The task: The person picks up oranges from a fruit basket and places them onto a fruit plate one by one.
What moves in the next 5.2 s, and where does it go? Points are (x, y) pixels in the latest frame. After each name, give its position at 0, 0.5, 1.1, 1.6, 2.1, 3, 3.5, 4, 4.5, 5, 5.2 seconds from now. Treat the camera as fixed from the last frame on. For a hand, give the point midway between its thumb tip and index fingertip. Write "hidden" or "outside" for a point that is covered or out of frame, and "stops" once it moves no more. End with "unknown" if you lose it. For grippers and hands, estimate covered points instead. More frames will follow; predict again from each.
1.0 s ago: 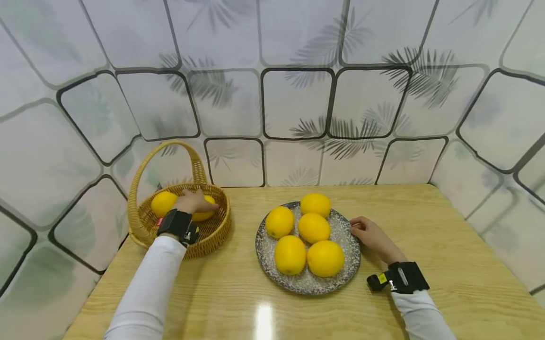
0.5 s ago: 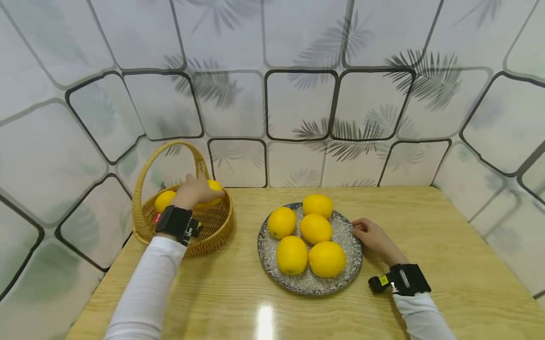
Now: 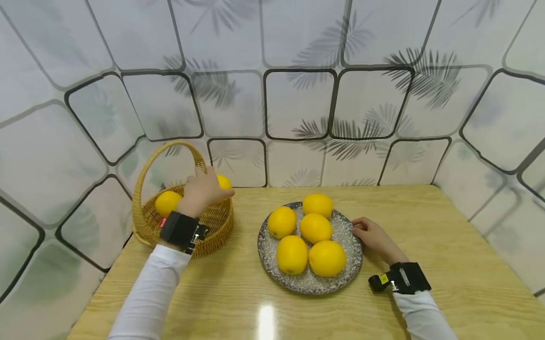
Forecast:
yellow orange: (219, 187) (246, 193) (267, 209) (273, 215) (281, 227) (288, 236) stops
yellow orange: (282, 223) (282, 223) (282, 223) (288, 221) (291, 216) stops
yellow orange: (292, 255) (292, 255) (292, 255) (292, 255) (294, 259) (299, 266) stops
left hand: (222, 178) (249, 187) (269, 201) (277, 210) (284, 220) (291, 223) (291, 223) (283, 219) (249, 205) (202, 184) (190, 182)

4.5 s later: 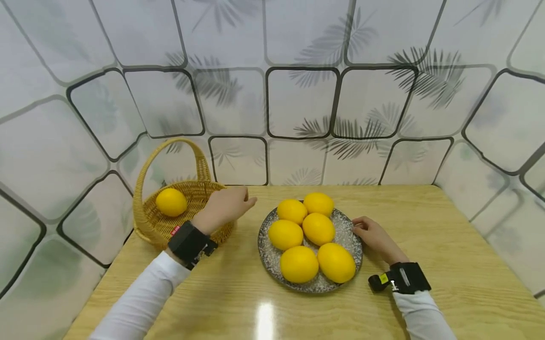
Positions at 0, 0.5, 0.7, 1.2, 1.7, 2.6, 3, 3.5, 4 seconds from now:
yellow orange: (171, 202) (171, 202) (171, 202) hidden hidden (206, 205) (211, 203) (226, 187) (280, 203)
left hand: (250, 204) (203, 182) (191, 180) (182, 188) (181, 189) (206, 197) (212, 192) (229, 180) (280, 201)

